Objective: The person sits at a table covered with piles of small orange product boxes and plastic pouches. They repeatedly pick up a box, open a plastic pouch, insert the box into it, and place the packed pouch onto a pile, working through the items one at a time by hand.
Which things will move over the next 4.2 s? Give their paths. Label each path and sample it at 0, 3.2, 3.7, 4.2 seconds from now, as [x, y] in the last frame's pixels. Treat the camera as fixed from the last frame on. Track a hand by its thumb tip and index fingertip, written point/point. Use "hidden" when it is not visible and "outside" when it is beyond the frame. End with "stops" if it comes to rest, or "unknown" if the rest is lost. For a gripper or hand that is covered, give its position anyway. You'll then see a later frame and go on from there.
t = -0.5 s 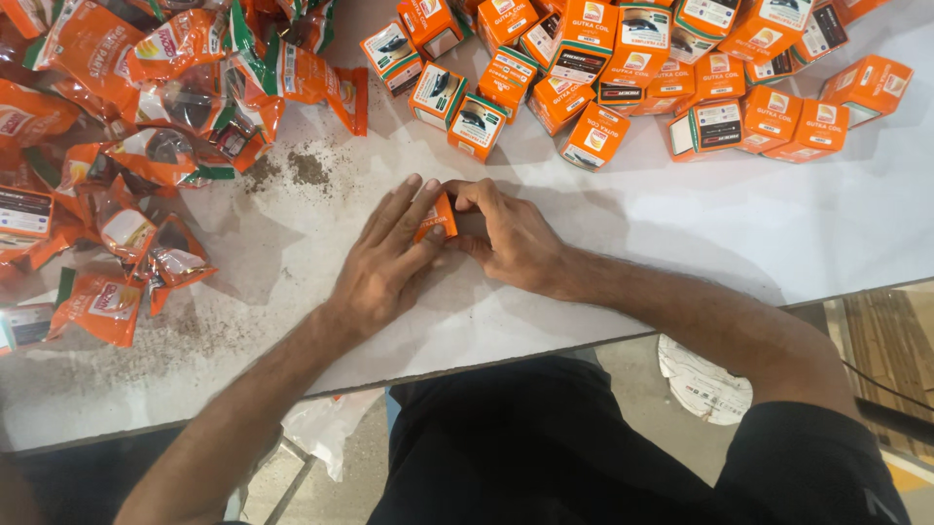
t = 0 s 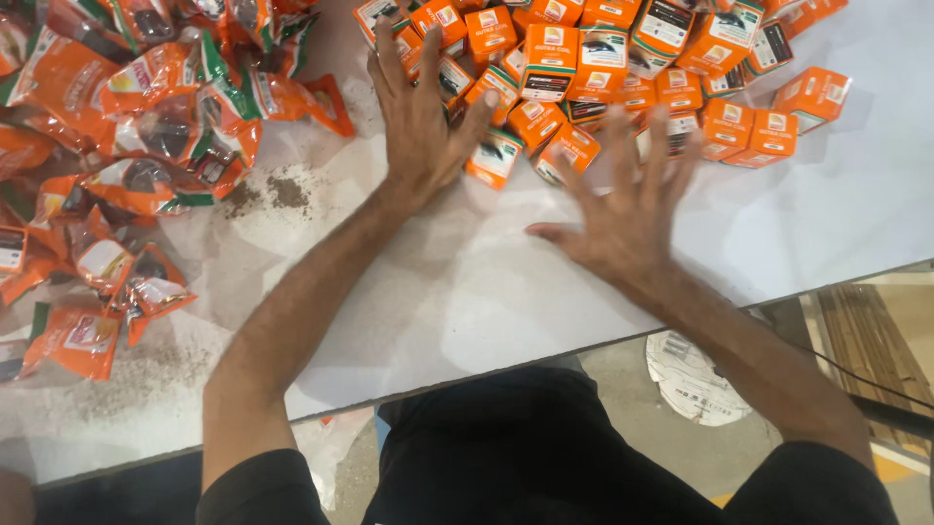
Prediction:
small orange product box: hidden [240, 42] outside [428, 235]
left hand: [485, 100]/[426, 39] [375, 221]/[374, 190] [268, 147]/[274, 113] [300, 118]/[255, 67]
right hand: [525, 230]/[553, 144] [286, 94]/[206, 8] outside [430, 287]/[417, 190]

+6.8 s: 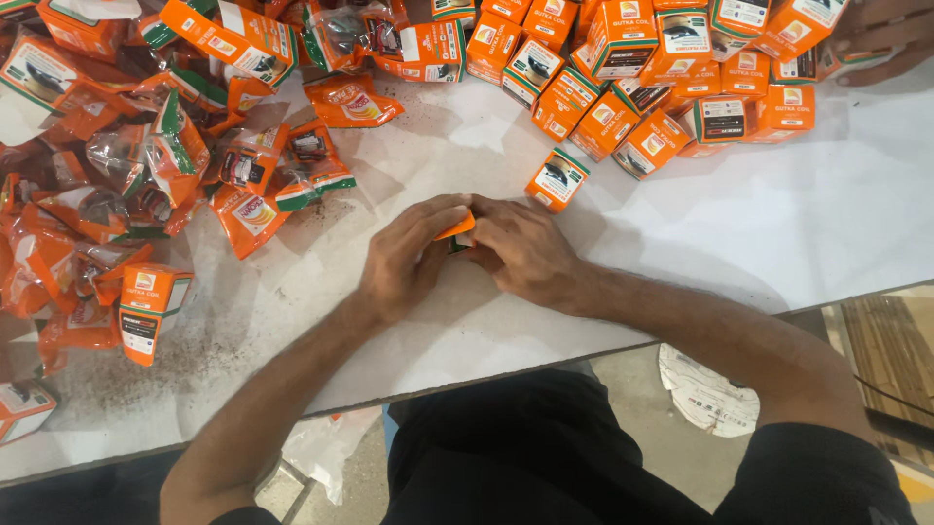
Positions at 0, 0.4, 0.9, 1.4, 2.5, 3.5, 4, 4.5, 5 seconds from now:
small orange product box: [463, 229] [469, 228] [594, 36] hidden hidden hidden hidden hidden hidden
small orange product box: [430, 51] [430, 51] [440, 45] [470, 231] [485, 239] [463, 231] [475, 238] [475, 235] [500, 170]
orange and green plastic pouch: [352, 102] [352, 102] [352, 102] [352, 102] [456, 248] [457, 234] hidden hidden hidden
left hand: [452, 232]/[460, 204] [463, 252]/[452, 236] [432, 97]/[436, 31] [425, 241]/[428, 229] [461, 265]/[455, 226] [432, 236]/[456, 215] [473, 269]/[466, 229] [463, 262]/[460, 247] [412, 208]/[407, 176]
right hand: [470, 257]/[476, 231] [470, 254]/[483, 215] [556, 109]/[608, 46] [484, 241]/[452, 211] [468, 274]/[473, 214] [472, 264]/[464, 224] [482, 260]/[491, 215] [476, 263]/[489, 215] [509, 198]/[526, 138]

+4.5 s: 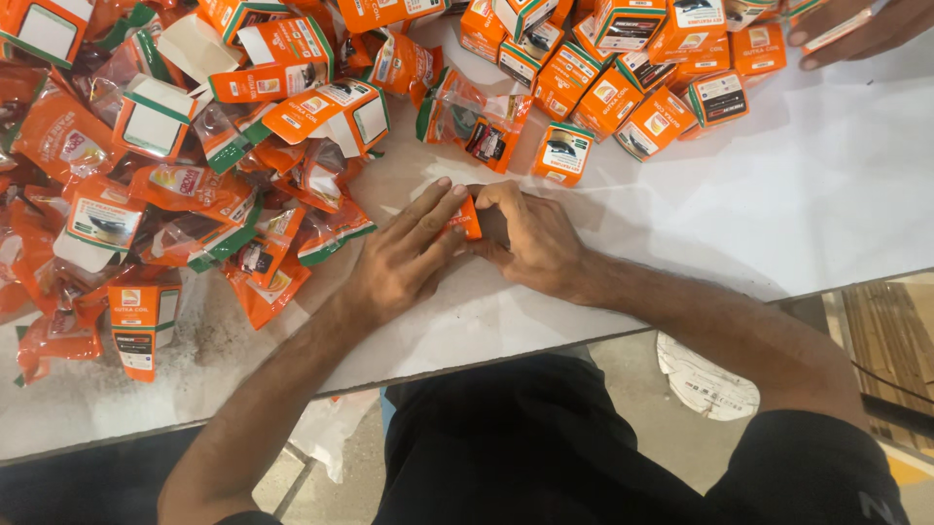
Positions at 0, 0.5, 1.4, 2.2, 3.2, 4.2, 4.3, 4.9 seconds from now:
small orange product box: [470, 219] [496, 155] [583, 61] stops
small orange product box: [331, 114] [331, 114] [483, 220] [487, 232] [454, 225] [467, 233] [465, 231] [546, 97]
small orange product box: hidden hidden [326, 112] [326, 112] [326, 112] [326, 112] [326, 112] [471, 217]
orange and green plastic pouch: [474, 120] [474, 120] [487, 122] [457, 247] [449, 228] hidden hidden hidden
left hand: [457, 246]/[454, 231] [404, 190]/[398, 157] [441, 134]/[474, 80] [449, 244]/[454, 234] [432, 220]/[458, 206] [457, 265]/[452, 254] [448, 261]/[448, 244] [435, 215]/[443, 184]
right hand: [472, 247]/[484, 198] [505, 180]/[522, 116] [486, 256]/[474, 193] [476, 269]/[466, 209] [468, 263]/[459, 224] [471, 260]/[469, 203] [469, 248]/[456, 193] [478, 250]/[468, 157]

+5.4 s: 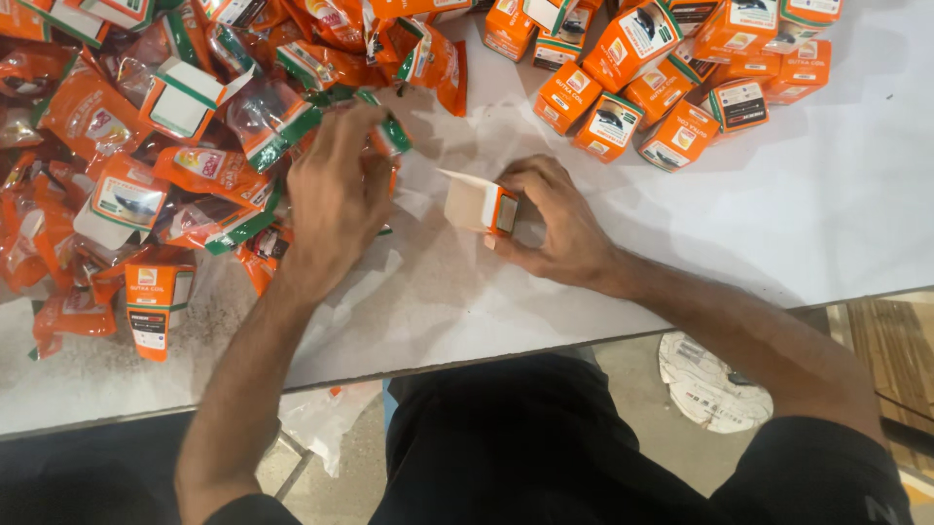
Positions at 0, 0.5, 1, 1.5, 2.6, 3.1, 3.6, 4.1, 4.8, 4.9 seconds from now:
small orange product box: [486, 206] [509, 219] [503, 218] [475, 204] [482, 218] [493, 215] hidden hidden hidden hidden
orange and green plastic pouch: [372, 139] [478, 225] [485, 219] [478, 206] hidden hidden hidden hidden hidden hidden
orange and green plastic pouch: [432, 63] [432, 63] [432, 63] [432, 63] [432, 63] [432, 63] [437, 64] [440, 66] [492, 208] [496, 210]
left hand: [384, 161]/[380, 124] [475, 244]/[480, 215] [483, 224]/[490, 198] [473, 194]/[451, 205] [476, 245]/[476, 217] [478, 236]/[475, 224] unknown
right hand: [492, 243]/[498, 190] [488, 256]/[496, 202] [486, 255]/[491, 197] [493, 244]/[499, 185] [492, 243]/[512, 212] [503, 228]/[486, 174] [523, 154]/[560, 100] [486, 240]/[489, 176] [497, 244]/[503, 192] [495, 244]/[503, 192]

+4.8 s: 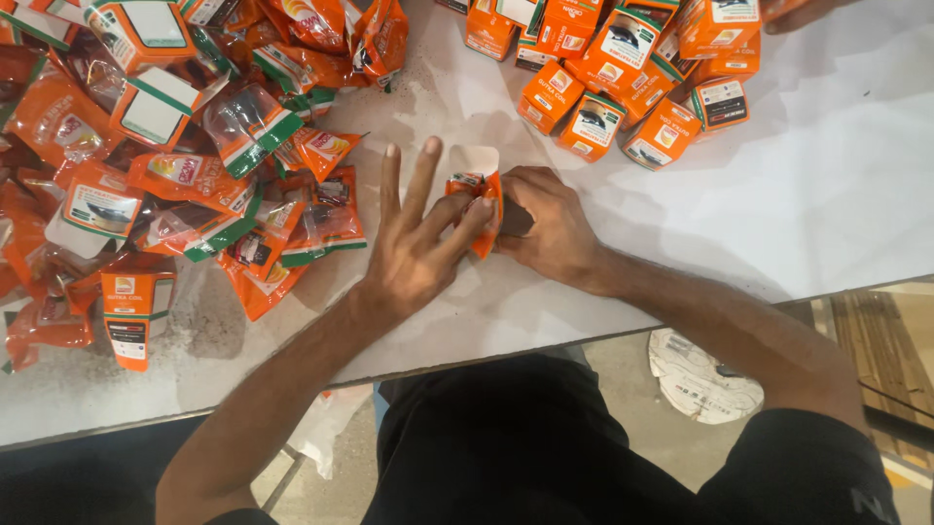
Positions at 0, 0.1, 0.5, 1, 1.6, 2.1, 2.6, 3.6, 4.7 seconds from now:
small orange product box: [493, 201] [496, 208] [475, 202] [470, 203] [482, 216] [476, 208] hidden hidden hidden
small orange product box: hidden hidden hidden hidden hidden hidden hidden [472, 228] [455, 220]
orange and green plastic pouch: [328, 216] [328, 216] [328, 216] [328, 216] [328, 216] [328, 216] [328, 216] [467, 259] [448, 226]
left hand: [467, 229]/[481, 200] [476, 233]/[485, 204] [469, 201]/[463, 198] [451, 193]/[471, 194] [479, 249]/[477, 206] [463, 252]/[467, 230] [289, 26]/[296, 27] [460, 263]/[446, 263] [441, 235]/[458, 211]
right hand: [483, 245]/[488, 192] [481, 244]/[488, 192] [480, 243]/[500, 169] [482, 238]/[479, 202] [492, 236]/[510, 197] [483, 240]/[483, 185] [478, 221]/[507, 120] [475, 261]/[458, 204] [468, 260]/[460, 216]

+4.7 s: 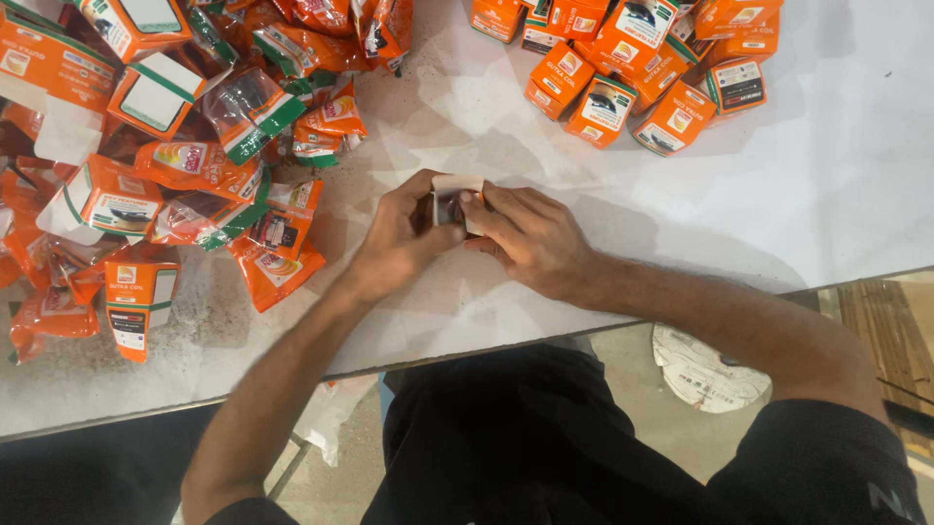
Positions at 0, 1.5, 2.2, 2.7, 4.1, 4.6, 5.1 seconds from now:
small orange product box: [460, 207] outside hidden hidden hidden hidden hidden
small orange product box: [156, 95] [167, 90] [441, 243] [474, 214] [460, 202] [468, 214] [471, 211]
orange and green plastic pouch: [277, 273] [277, 273] [290, 263] [349, 196] [457, 208] hidden hidden
left hand: [446, 222]/[463, 198] [185, 134]/[113, 67] [312, 256]/[256, 229] [383, 229]/[363, 181] [448, 226]/[461, 190] [454, 238]/[465, 205] [472, 260]/[461, 238]
right hand: [473, 248]/[465, 203] [530, 128]/[606, 64] [453, 281]/[458, 205] [470, 253]/[475, 189] [473, 240]/[464, 197] [482, 234]/[496, 200] [478, 239]/[479, 186]

